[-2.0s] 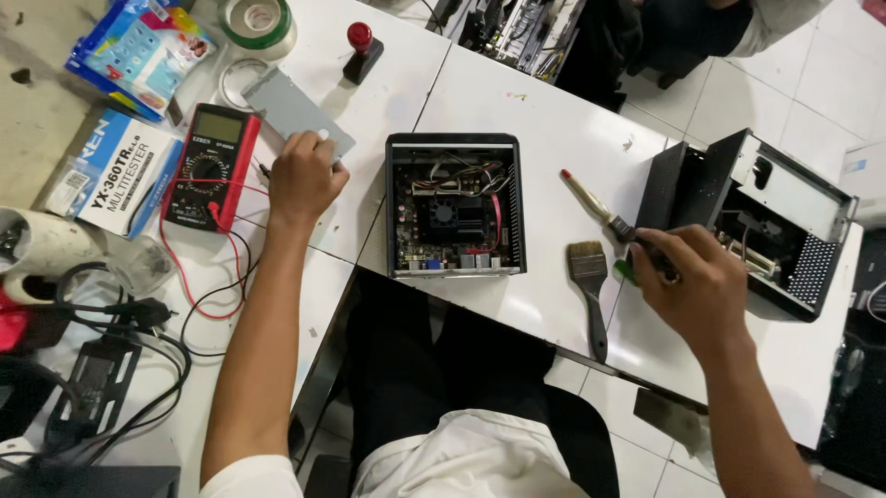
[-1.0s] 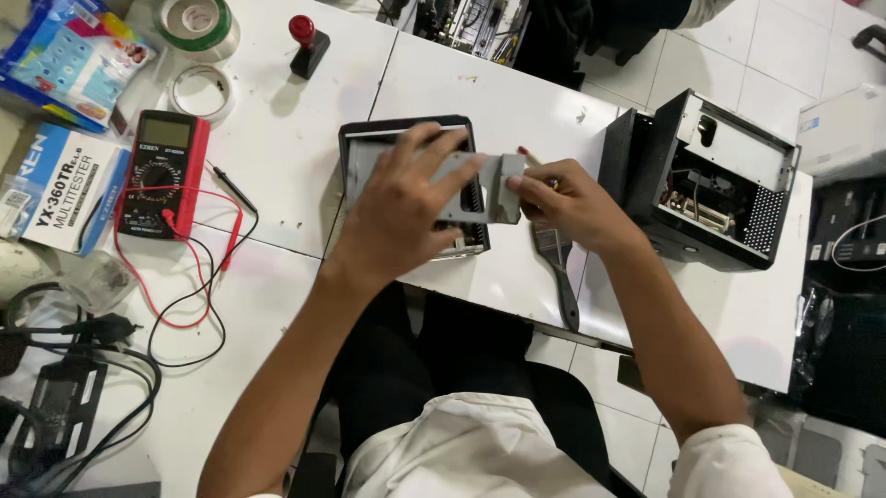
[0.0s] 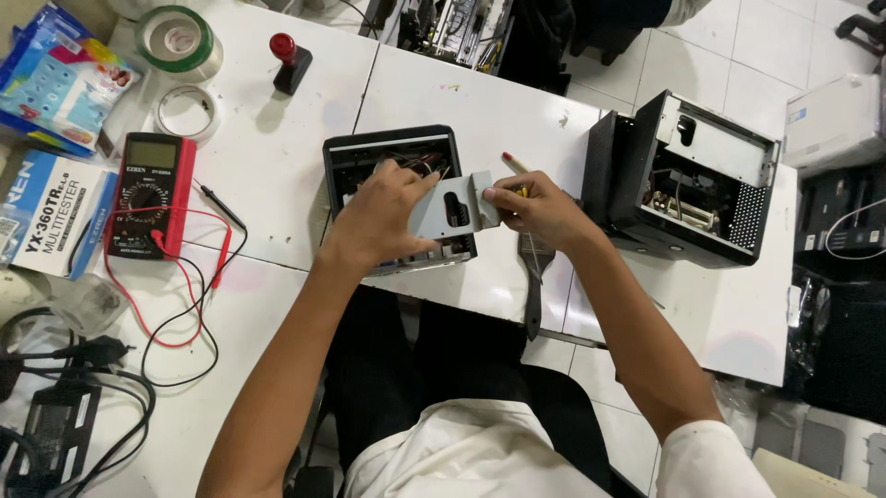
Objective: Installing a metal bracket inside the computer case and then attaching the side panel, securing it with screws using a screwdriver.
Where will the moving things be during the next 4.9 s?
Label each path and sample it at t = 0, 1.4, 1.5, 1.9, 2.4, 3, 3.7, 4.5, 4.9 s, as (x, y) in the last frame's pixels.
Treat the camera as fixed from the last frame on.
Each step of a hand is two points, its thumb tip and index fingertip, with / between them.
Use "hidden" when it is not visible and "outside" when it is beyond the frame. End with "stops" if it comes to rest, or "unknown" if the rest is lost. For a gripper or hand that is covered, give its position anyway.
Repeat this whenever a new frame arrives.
grey metal bracket plate: (432, 210) (408, 240) stops
left hand: (435, 248)/(436, 180) (433, 255)/(420, 213) (428, 248)/(421, 208) (427, 227)/(426, 212) (431, 223)/(424, 213) (439, 235)/(437, 210) (438, 235)/(436, 209) (442, 234)/(438, 205) (462, 271)/(444, 210)
right hand: (484, 193)/(492, 213) (485, 196)/(487, 168) stops

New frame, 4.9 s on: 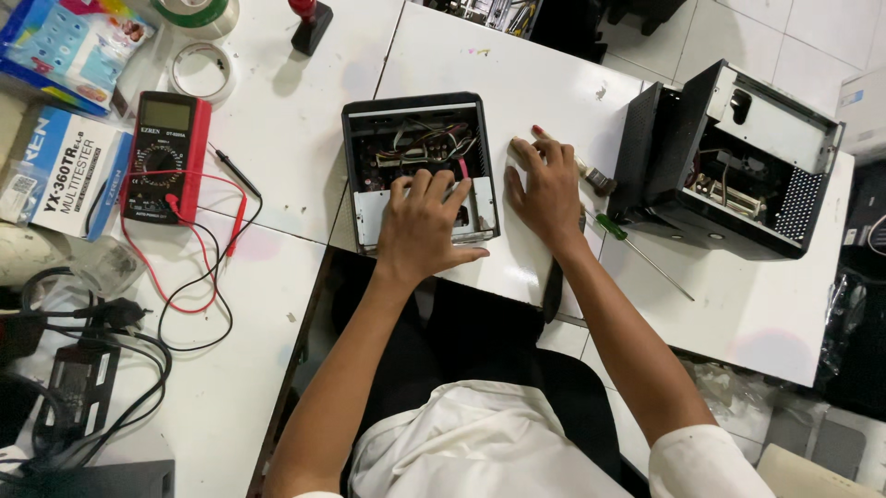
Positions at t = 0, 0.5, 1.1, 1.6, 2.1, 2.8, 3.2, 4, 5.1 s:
grey metal bracket plate: (425, 212) (426, 213) (427, 211) (403, 213) (389, 213) (376, 204) (398, 180) (403, 185) (399, 187)
open black mini computer case with fan: (421, 172) (421, 172) (422, 171) (421, 181) (421, 200) (416, 220) (401, 221) stops
left hand: (482, 250)/(467, 184) (477, 238)/(469, 187) (496, 232)/(466, 187) (462, 274)/(463, 219) (429, 305)/(428, 248) (373, 288)/(390, 249) (343, 238)/(368, 224) (441, 206)/(444, 195) (437, 207)/(448, 195)
right hand: (511, 168)/(513, 142) (511, 168)/(519, 139) (526, 132)/(542, 101) (462, 133)/(476, 123) (469, 190)/(510, 161) (429, 161)/(432, 159) (461, 202)/(468, 210) (469, 212)/(477, 214) (471, 213)/(478, 216)

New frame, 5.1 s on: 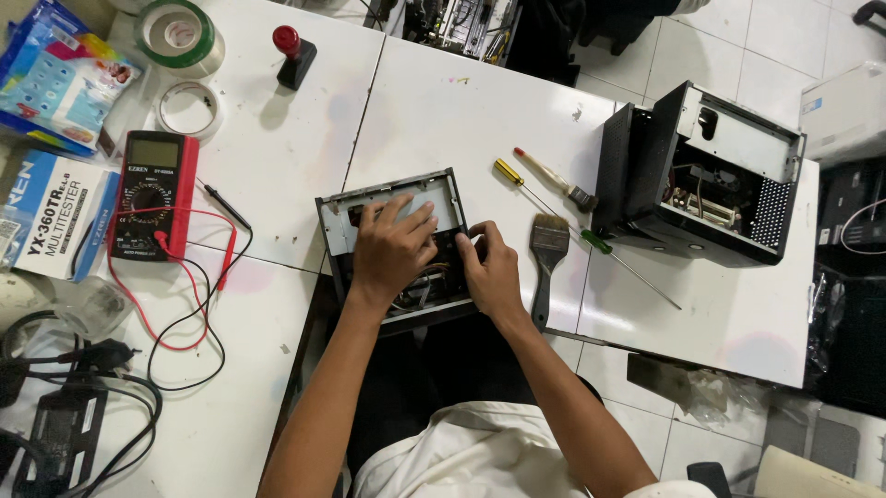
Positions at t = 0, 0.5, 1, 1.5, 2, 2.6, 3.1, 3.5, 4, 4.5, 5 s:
grey metal bracket plate: (389, 213) (388, 213) (387, 213) (387, 212) (387, 211) (388, 211) (388, 212) (389, 213) (408, 207) (443, 197) (436, 140)
left hand: (427, 231)/(437, 219) (426, 231)/(436, 221) (425, 229)/(435, 218) (426, 231)/(436, 222) (426, 231)/(436, 219) (426, 232)/(436, 220) (425, 231)/(436, 218) (427, 232)/(437, 220) (447, 218)/(451, 214) (460, 318)/(464, 306) (410, 271)/(364, 236)
right hand: (461, 235)/(468, 237) (460, 234)/(467, 238) (460, 234)/(468, 239) (460, 234)/(469, 239) (460, 235)/(467, 239) (460, 235)/(468, 239) (461, 234)/(468, 239) (461, 234)/(469, 238) (459, 241)/(509, 190) (495, 196)/(501, 191) (474, 176)/(464, 173)

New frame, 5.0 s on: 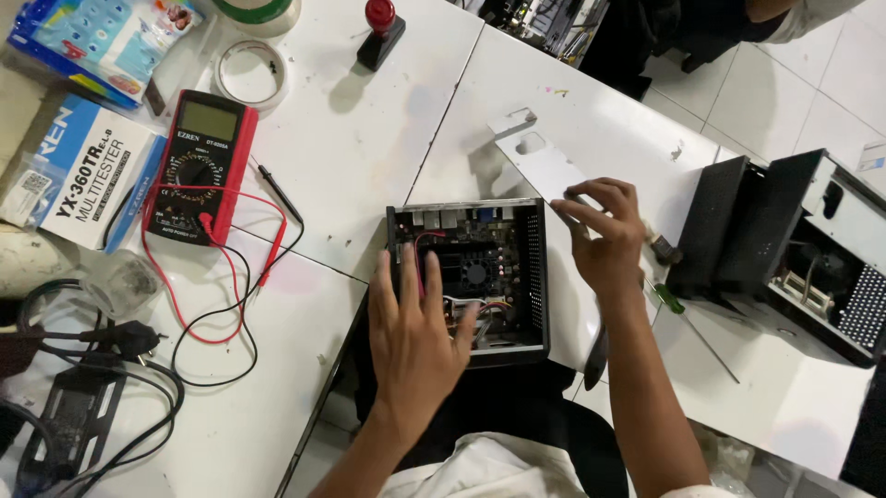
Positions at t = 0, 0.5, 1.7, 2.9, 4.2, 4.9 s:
grey metal bracket plate: (544, 169) (542, 161) (521, 156) stops
open black mini computer case with fan: (467, 282) (468, 286) (468, 280) (473, 275) (481, 264) (465, 259)
yellow-handled screwdriver: hidden hidden (690, 221) (468, 279) (531, 241) (545, 281)
left hand: (478, 303)/(431, 254) (468, 292)/(431, 247) (464, 286)/(425, 247) (458, 290)/(431, 249) (430, 269)/(424, 229) (158, 280)/(129, 232)
right hand: (559, 204)/(554, 201) (568, 227)/(551, 201) (663, 214)/(685, 203) (466, 283)/(468, 273) (560, 236)/(548, 238) (571, 299)/(569, 290)

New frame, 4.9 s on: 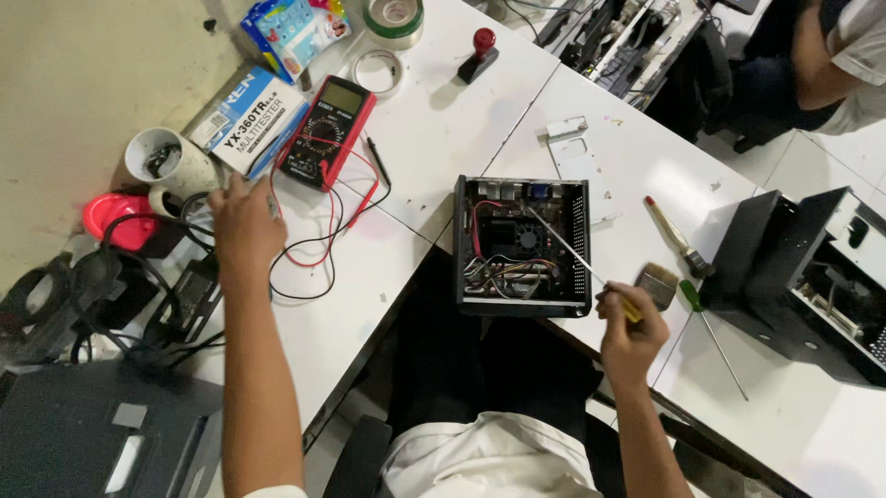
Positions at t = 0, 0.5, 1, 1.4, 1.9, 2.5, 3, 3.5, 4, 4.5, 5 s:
open black mini computer case with fan: (522, 246) (524, 253) (535, 241) (535, 230) stops
yellow-handled screwdriver: (590, 270) (544, 275) (553, 253) (555, 254) (642, 274) stops
clear plastic screw container: (260, 205) (258, 200) (359, 226) (399, 260) (406, 265) (547, 323) (557, 343) (560, 363) (562, 362) (566, 351) (562, 351)
left hand: (277, 221)/(269, 180) (277, 222)/(248, 170) (373, 253)/(356, 190) (410, 285)/(401, 229) (415, 285)/(400, 237) (552, 357)/(535, 293) (551, 371)/(534, 303) (557, 380)/(548, 317) (562, 390)/(553, 323) (565, 395)/(543, 312) (565, 397)/(546, 318)
right hand: (611, 292)/(610, 284) (524, 324)/(540, 305) (537, 312)/(551, 290) (540, 303)/(552, 282) (629, 303)/(638, 285) (574, 356)/(590, 311) (531, 383)/(565, 315) (551, 399)/(557, 325) (554, 401)/(565, 337) (571, 388)/(569, 346) (581, 377)/(570, 373)

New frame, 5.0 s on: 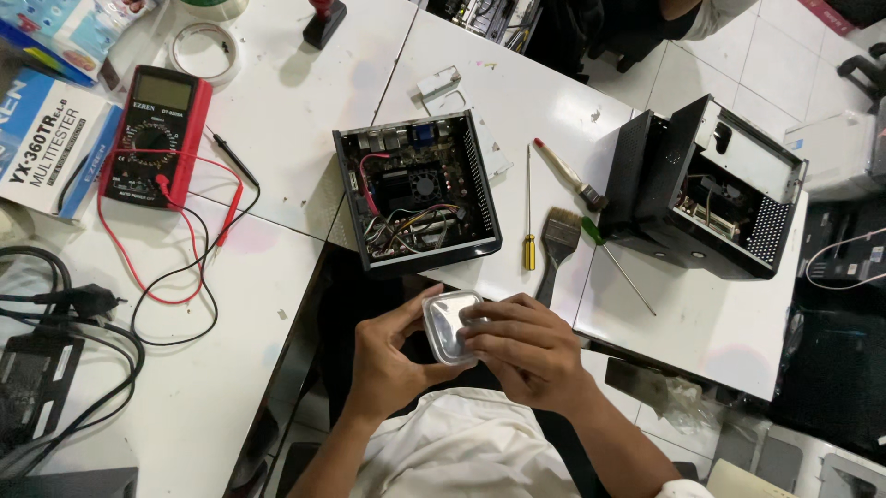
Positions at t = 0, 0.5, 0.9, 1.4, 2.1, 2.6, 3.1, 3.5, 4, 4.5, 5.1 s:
clear plastic screw container: (455, 326) (473, 355) (476, 359) (485, 369) (458, 342) (457, 350) (465, 357) (466, 356) (464, 357) (470, 353) (471, 352)
left hand: (475, 366)/(443, 289) (477, 372)/(467, 327) (482, 377)/(473, 323) (481, 396)/(479, 331) (469, 370)/(442, 306) (467, 381)/(436, 316) (477, 382)/(444, 327) (479, 382)/(446, 327) (478, 381)/(445, 335) (479, 378)/(452, 331) (482, 372)/(459, 324)
right hand: (476, 349)/(468, 347) (491, 351)/(485, 312) (483, 351)/(483, 323) (471, 354)/(456, 337) (507, 436)/(503, 423) (511, 459)/(505, 432) (509, 379)/(512, 365) (508, 370)/(510, 356) (504, 371)/(507, 358) (498, 340)/(493, 327) (476, 321)/(478, 316)

